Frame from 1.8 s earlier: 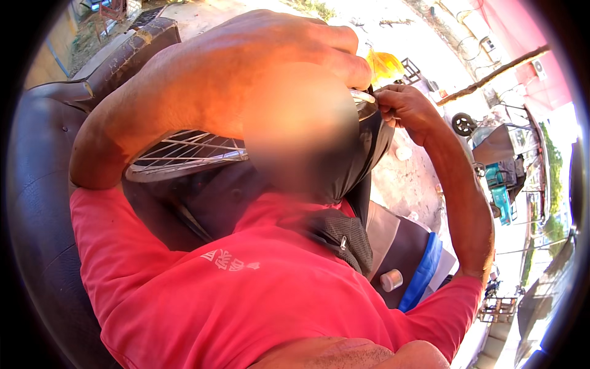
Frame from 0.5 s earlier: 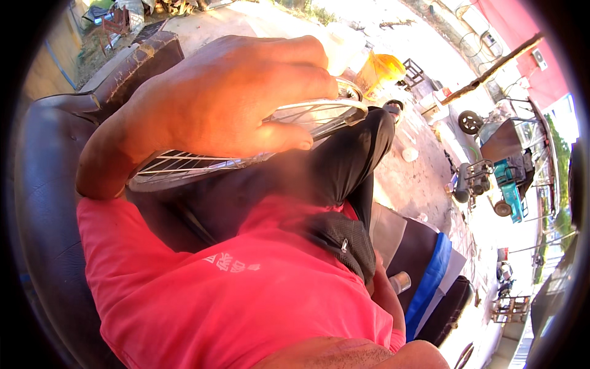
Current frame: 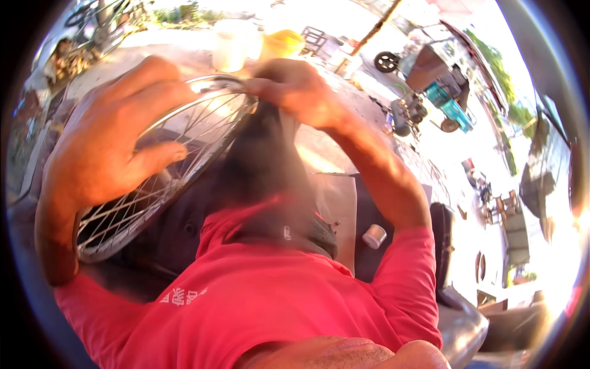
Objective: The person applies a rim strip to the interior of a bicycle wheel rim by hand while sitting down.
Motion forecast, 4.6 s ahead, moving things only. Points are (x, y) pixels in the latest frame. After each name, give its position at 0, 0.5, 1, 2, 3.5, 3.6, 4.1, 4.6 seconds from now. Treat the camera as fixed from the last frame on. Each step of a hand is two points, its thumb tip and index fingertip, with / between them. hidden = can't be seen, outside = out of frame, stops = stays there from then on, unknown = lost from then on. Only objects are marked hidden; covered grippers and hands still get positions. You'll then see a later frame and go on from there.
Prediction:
spoked metal bicycle wheel: (168, 173) (169, 170) (170, 171) (169, 171) (161, 175) (161, 174) (160, 175) (156, 178)
left hand: (158, 153)/(184, 96) (143, 152)/(165, 98) (147, 156)/(173, 99) (147, 154)/(173, 99) (151, 156)/(174, 103) (151, 156)/(175, 102) (159, 151)/(176, 102) (163, 149)/(178, 104)
right hand: (251, 88)/(259, 90) (206, 87)/(224, 85) (220, 82)/(221, 90) (218, 84)/(232, 90) (207, 87)/(233, 90) (213, 91)/(242, 91) (225, 85)/(239, 89) (221, 82)/(241, 92)

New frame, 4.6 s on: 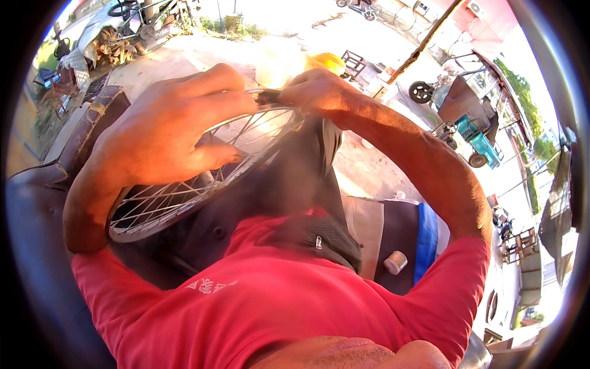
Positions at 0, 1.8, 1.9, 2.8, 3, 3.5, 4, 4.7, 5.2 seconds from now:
spoked metal bicycle wheel: (207, 173) (197, 162) (199, 160) (200, 155) (195, 161) (188, 164) stops
left hand: (225, 147)/(247, 109) (251, 219)/(258, 202) (249, 219)/(257, 202) (247, 219)/(257, 202) (249, 219)/(255, 201) (246, 220)/(250, 201) (245, 220)/(253, 198) (243, 221)/(247, 200) (244, 221)/(246, 200)
right hand: (278, 96)/(294, 109) (292, 96)/(300, 108) stops

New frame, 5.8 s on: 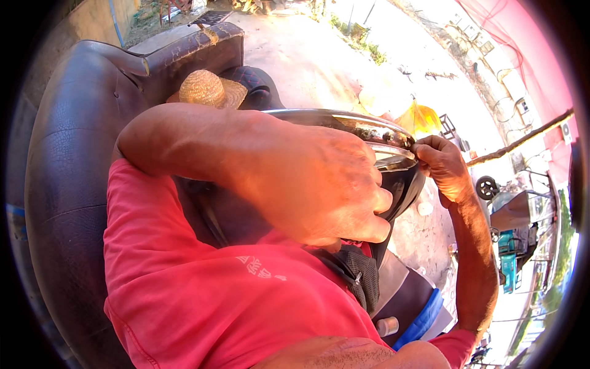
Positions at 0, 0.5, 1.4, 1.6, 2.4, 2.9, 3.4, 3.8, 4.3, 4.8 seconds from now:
spoked metal bicycle wheel: (306, 146) (307, 146) (355, 157) (358, 158) (368, 178) (333, 148) (339, 149) (303, 142) (274, 153) (273, 156)
left hand: (337, 236)/(354, 222) (332, 235)/(350, 223) (297, 229)/(357, 219) (293, 228)/(356, 220) (307, 247)/(363, 229) (309, 237)/(357, 226) (334, 239)/(370, 223) (353, 216)/(369, 198) (360, 217)/(364, 199) (366, 211)/(364, 189)
right hand: (415, 141)/(413, 154) (415, 141)/(414, 153) (433, 158)/(424, 161) (427, 203)/(420, 206) (363, 289)/(362, 290) (389, 274)/(385, 272) (433, 174)/(427, 172) (413, 129)/(413, 137) (415, 119)/(418, 134) (416, 118)/(415, 133)

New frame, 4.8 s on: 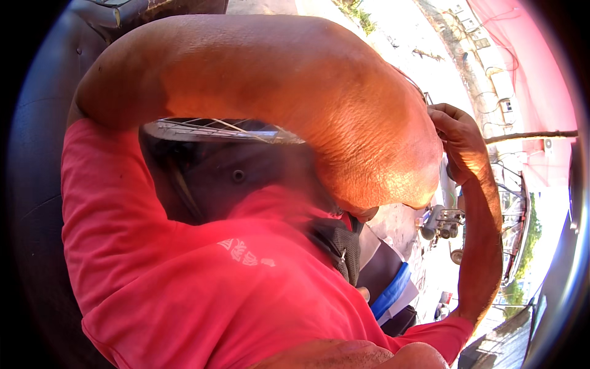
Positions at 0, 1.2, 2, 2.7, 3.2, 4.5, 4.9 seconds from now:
spoked metal bicycle wheel: (263, 120) (299, 104) (323, 115) (340, 142) (345, 134) stops
left hand: (384, 206)/(382, 179) (354, 206)/(369, 190) (363, 109)/(408, 73) (388, 94)/(400, 94) (380, 73)/(399, 78) (367, 56)/(388, 64) (377, 73)/(398, 78)
right hand: (428, 102)/(421, 116) (426, 116)/(420, 122) (432, 54)/(405, 60) (424, 9)/(392, 18) outside/(399, 11) (421, 4)/(405, 12) (427, 8)/(409, 11)

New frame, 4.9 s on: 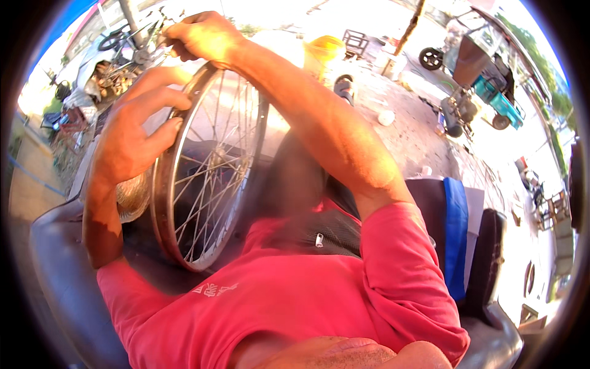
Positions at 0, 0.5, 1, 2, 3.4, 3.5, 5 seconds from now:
left hand: (165, 124)/(173, 109) (174, 122)/(174, 112) (173, 122)/(173, 115) (174, 121)/(175, 114) (171, 126)/(170, 118) (170, 125)/(169, 117) (167, 129)/(167, 122)

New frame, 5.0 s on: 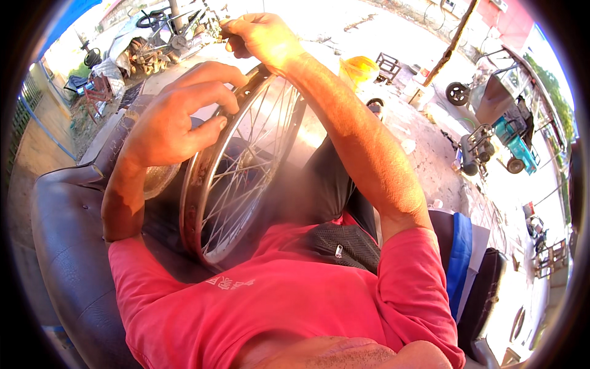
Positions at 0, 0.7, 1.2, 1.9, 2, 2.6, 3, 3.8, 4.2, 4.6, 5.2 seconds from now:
right hand: (223, 26)/(222, 37) (221, 26)/(222, 43) (220, 27)/(221, 38) (218, 26)/(219, 44) (219, 27)/(221, 45) (211, 30)/(214, 43) (212, 27)/(216, 44) (215, 30)/(217, 41) (215, 30)/(217, 41) (215, 29)/(218, 41) (210, 28)/(214, 47)

